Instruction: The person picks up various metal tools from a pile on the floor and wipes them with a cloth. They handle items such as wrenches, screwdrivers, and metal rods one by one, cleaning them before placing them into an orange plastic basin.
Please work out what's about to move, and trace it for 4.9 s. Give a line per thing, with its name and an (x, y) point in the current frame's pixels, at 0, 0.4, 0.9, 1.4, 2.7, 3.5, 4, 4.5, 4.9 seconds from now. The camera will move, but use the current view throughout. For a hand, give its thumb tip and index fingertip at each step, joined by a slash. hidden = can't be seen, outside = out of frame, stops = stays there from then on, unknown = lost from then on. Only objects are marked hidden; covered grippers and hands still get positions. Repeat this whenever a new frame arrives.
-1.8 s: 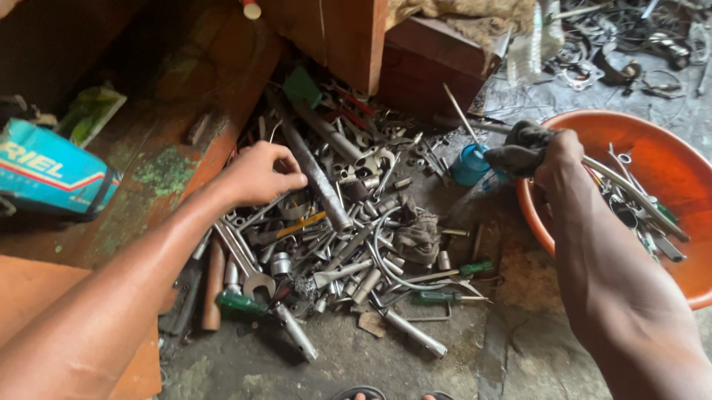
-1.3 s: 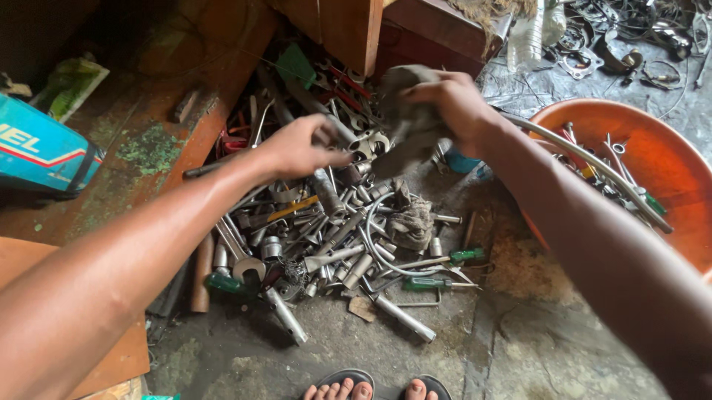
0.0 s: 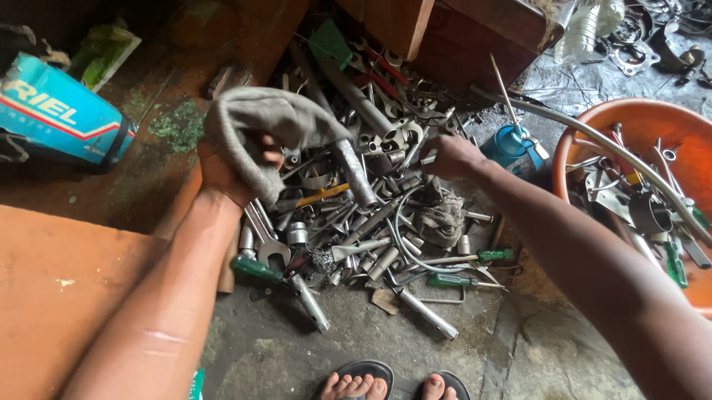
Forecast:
grey cloth: (267, 122) (223, 137) (233, 148) (233, 144) (295, 174) (343, 178) (288, 149) (299, 173) (321, 161)
slim steel combination wrench: hidden hidden (440, 140) (437, 146) (459, 173) (322, 99) (325, 171) (364, 174) (344, 165)
left hand: (223, 108)/(254, 114) (163, 98)/(223, 98) (177, 113)/(225, 117) (178, 112)/(223, 120) (301, 140)/(310, 158) (335, 163)/(350, 161) (270, 131)/(280, 125) (295, 166)/(299, 168) (306, 146)/(315, 141)
right hand: (414, 170)/(415, 161) (408, 174)/(408, 162) (408, 181)/(440, 178) (423, 185)/(443, 182) (457, 162)/(459, 169) (353, 174)/(347, 170) (348, 200)/(354, 198) (408, 172)/(408, 174) (393, 187)/(396, 194)

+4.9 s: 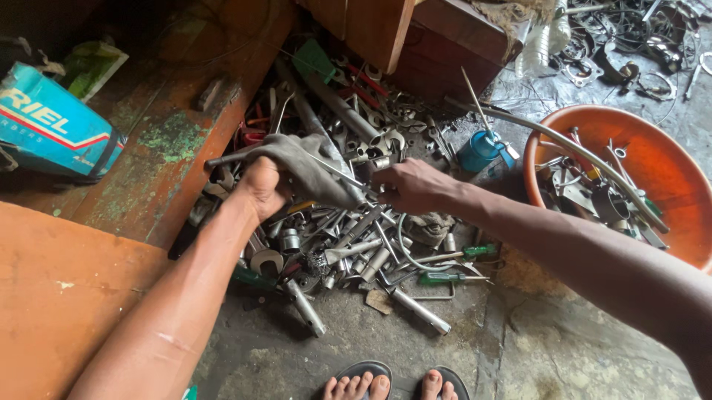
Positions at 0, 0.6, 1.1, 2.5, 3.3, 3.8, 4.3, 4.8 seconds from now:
grey cloth: (311, 167) (299, 150) (335, 208) (333, 186) (292, 151) (260, 137) (284, 157) (288, 168)
slim steel combination wrench: (334, 170) (348, 157) (373, 175) (356, 182) hidden hidden hidden hidden
left hand: (296, 153)/(305, 149) (278, 125)/(302, 126) (326, 223)/(335, 220) (320, 196)/(338, 177) (272, 134)/(297, 131) (235, 114)/(262, 109) (271, 133)/(294, 135) (289, 155)/(285, 155)
right hand: (380, 190)/(383, 196) (381, 172)/(375, 167) (380, 143)/(372, 151) (369, 187)/(374, 185) (553, 151)/(545, 142) (478, 151)/(484, 146) (372, 109)/(362, 99) (408, 110)/(417, 107)

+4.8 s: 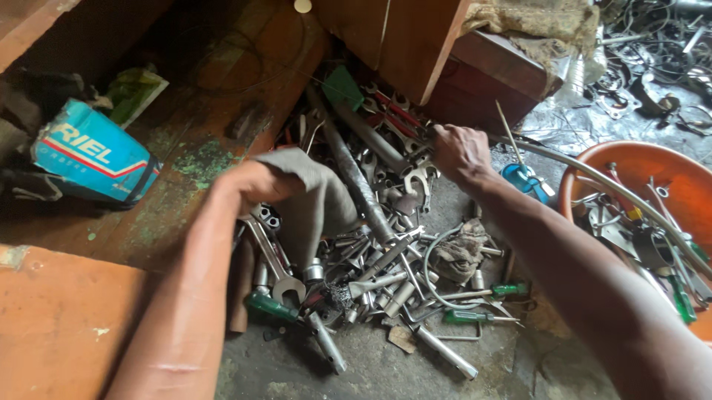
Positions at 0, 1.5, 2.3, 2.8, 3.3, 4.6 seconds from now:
grey cloth: (311, 198) (374, 220) (383, 236) (400, 227) (369, 221) (388, 230)
dark ring spanner: (423, 147) (390, 190) (396, 178) (422, 166) (397, 207) (427, 193)
left hand: (313, 185)/(309, 184) (363, 183)/(387, 199) (382, 200)/(402, 204) (395, 206)/(400, 219) (383, 185)/(392, 205) (391, 222)/(402, 210)
right hand: (433, 141)/(441, 138) (389, 197)/(401, 186) (391, 172)/(381, 193) (434, 135)/(419, 158) (391, 219)/(397, 188) (412, 212)/(420, 203)

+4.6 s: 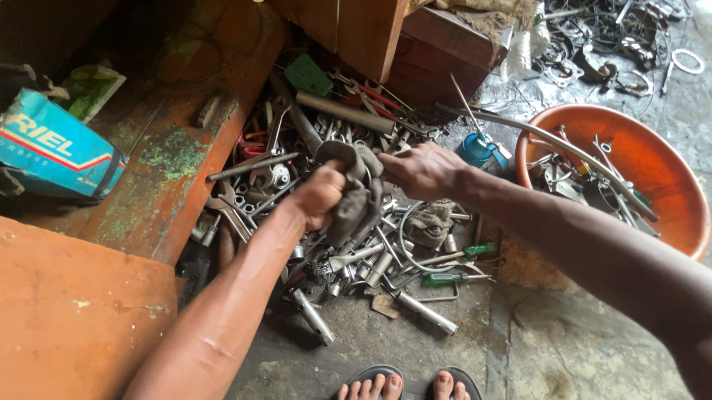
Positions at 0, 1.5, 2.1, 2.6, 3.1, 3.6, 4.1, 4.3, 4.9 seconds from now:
grey cloth: (356, 194) (320, 178) (314, 148) (314, 156) (326, 163) (331, 173) (369, 182) (352, 188) (350, 213)
steel open-ended wrench: (387, 246) (387, 246) (387, 246) (387, 246) (388, 242) (388, 203) (389, 150) (380, 150) (366, 161)
left hand: (358, 187)/(367, 173) (285, 137)/(321, 148) (290, 120)/(314, 114) (287, 114)/(306, 109) (308, 125)/(325, 129) (333, 150)/(341, 155) (362, 187)/(371, 176) (352, 177)/(365, 171) (356, 187)/(363, 195)
right hand: (378, 177)/(385, 169) (462, 146)/(460, 145) (558, 183)/(567, 173) (428, 225)/(401, 225) (405, 261)/(408, 261) (430, 191)/(418, 193) (385, 149)/(383, 154) (376, 158)/(369, 153) (375, 161)/(366, 153)

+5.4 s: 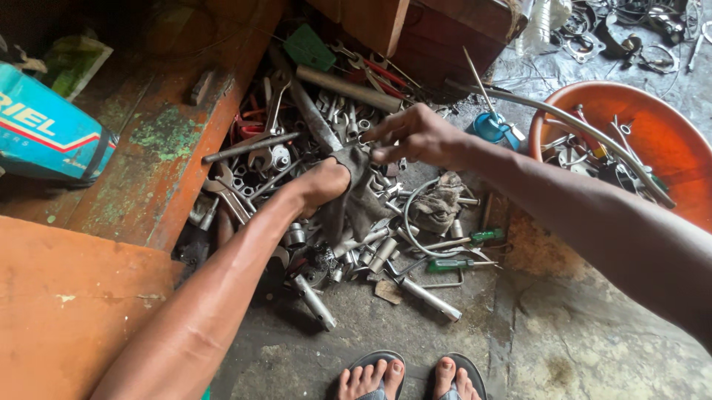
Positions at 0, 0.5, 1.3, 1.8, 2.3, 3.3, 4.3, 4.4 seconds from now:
grey cloth: (356, 198) (350, 206) (348, 203) (347, 207) (343, 207) (349, 203) (346, 199) (348, 206)
steel open-ended wrench: (367, 150) (390, 147) (415, 123) (365, 182) (374, 184) (374, 182) (375, 171) (372, 180)
left hand: (353, 177)/(362, 179) (342, 181)/(349, 186) (354, 156)/(357, 176) (339, 150)/(354, 174) (349, 181)/(357, 178) (341, 167)/(351, 178) (344, 161)/(355, 170) (353, 165)/(362, 169)
right hand: (377, 157)/(367, 142) (414, 113)/(407, 115) (416, 138)/(403, 147) (397, 176)/(393, 184) (399, 178)/(398, 191) (404, 180)/(389, 188) (412, 174)/(398, 186) (404, 184)/(396, 189)

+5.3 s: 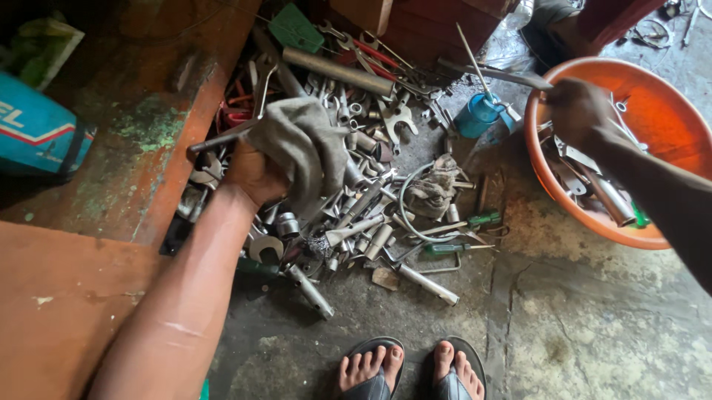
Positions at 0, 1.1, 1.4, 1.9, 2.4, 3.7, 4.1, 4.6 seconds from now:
grey cloth: (303, 147) (329, 151) (312, 130) (339, 177) (345, 187) (355, 181) (358, 176) (356, 157)
short steel socket: (452, 212) (453, 212) (456, 185) (421, 149) (385, 177) (385, 165) (405, 144) (419, 124)
left hand: (283, 116)/(308, 116) (327, 138)/(340, 135) (287, 101)/(314, 97) (329, 135)/(357, 146) (339, 136)/(350, 157) (358, 154)/(360, 150) (348, 136)/(364, 145) (355, 149)/(361, 155)
right hand: (553, 98)/(547, 100) (455, 222)/(448, 203) (452, 206)/(456, 195) (412, 166)/(409, 139) (383, 193)/(372, 173) (378, 180)/(372, 150) (406, 139)/(393, 137) (410, 117)/(404, 136)

